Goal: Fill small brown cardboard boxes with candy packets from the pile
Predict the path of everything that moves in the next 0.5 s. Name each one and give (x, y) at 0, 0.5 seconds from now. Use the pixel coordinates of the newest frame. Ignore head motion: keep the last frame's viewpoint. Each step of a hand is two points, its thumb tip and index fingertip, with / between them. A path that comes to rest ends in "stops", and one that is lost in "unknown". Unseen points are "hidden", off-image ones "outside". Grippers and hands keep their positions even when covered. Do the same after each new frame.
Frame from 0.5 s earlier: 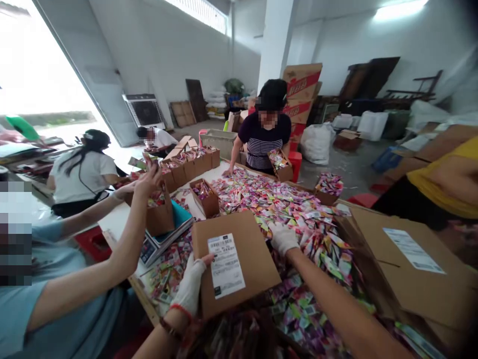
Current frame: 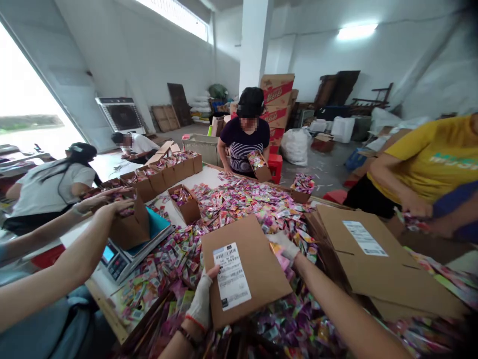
right hand: (256, 229)/(257, 232) (278, 245)/(278, 217)

